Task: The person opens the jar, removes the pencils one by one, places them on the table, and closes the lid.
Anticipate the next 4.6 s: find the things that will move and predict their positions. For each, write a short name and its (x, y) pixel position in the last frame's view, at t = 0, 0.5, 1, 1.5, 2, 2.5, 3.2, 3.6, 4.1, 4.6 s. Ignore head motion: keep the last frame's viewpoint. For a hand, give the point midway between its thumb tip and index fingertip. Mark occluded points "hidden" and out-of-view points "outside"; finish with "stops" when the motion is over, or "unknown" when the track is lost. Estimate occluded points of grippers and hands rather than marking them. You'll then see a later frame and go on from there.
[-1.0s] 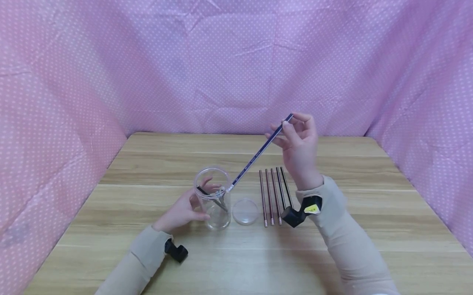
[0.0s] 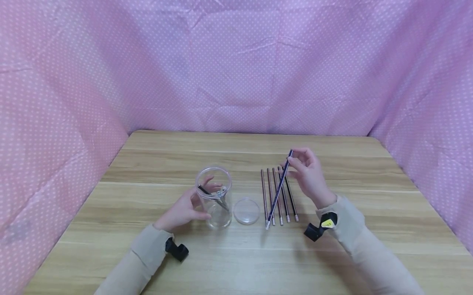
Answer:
dark blue striped pencil: (279, 189) (291, 186) (301, 186) (306, 191) (305, 191) (302, 193) (299, 195) (298, 196) (297, 196) (291, 180)
right hand: (290, 155) (299, 155) (304, 155) (302, 161) (298, 163) (292, 166) (288, 169) (287, 171) (287, 170) (289, 166)

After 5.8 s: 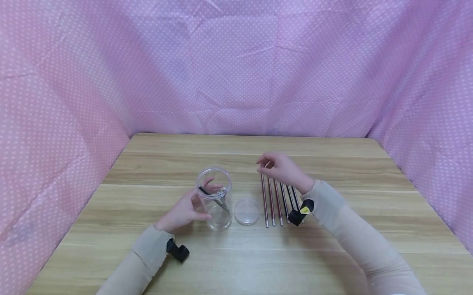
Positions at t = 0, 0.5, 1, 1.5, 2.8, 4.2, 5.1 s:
right hand: (256, 168) (235, 178) (228, 186) (225, 195) (225, 201) (208, 182) (204, 183)

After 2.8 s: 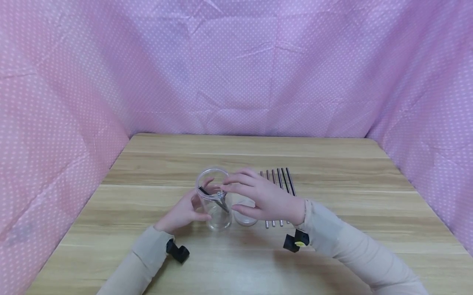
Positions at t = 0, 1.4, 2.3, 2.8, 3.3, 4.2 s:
pink-red pencil: hidden (217, 194) (218, 195) (217, 195) (209, 182) (227, 152)
right hand: (225, 201) (208, 181) (203, 183) (204, 181) (207, 159) (235, 117)

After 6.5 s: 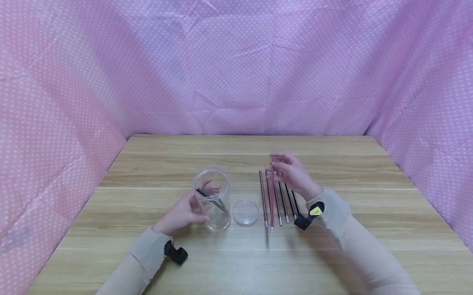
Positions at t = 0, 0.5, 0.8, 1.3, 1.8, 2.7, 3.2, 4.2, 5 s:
pink-red pencil: (272, 195) (288, 190) (299, 192) (305, 191) (304, 192) (299, 191) (299, 192) (298, 194) (293, 180)
right hand: (271, 160) (287, 161) (294, 163) (302, 166) (300, 167) (292, 168) (291, 171) (290, 170) (294, 171)

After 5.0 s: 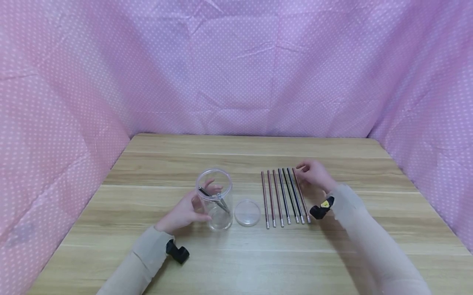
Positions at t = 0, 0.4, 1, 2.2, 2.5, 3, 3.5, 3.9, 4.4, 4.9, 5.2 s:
right hand: (296, 172) (289, 177) (269, 182) (233, 182) (228, 184) (222, 194) (217, 203) (217, 205) (217, 205) (215, 196) (211, 191)

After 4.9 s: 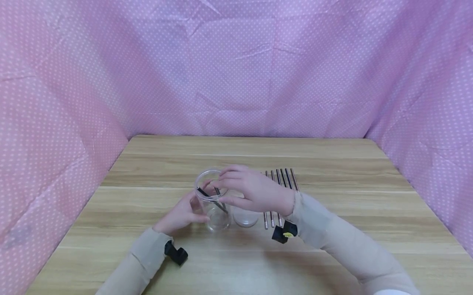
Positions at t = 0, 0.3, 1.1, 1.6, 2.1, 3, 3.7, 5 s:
dark blue pencil with lettering: (220, 199) (220, 197) (218, 196) (217, 195) (217, 194) (213, 189) (226, 161) (259, 158)
right hand: (213, 196) (210, 190) (206, 184) (205, 185) (205, 183) (205, 168) (234, 128) (282, 126)

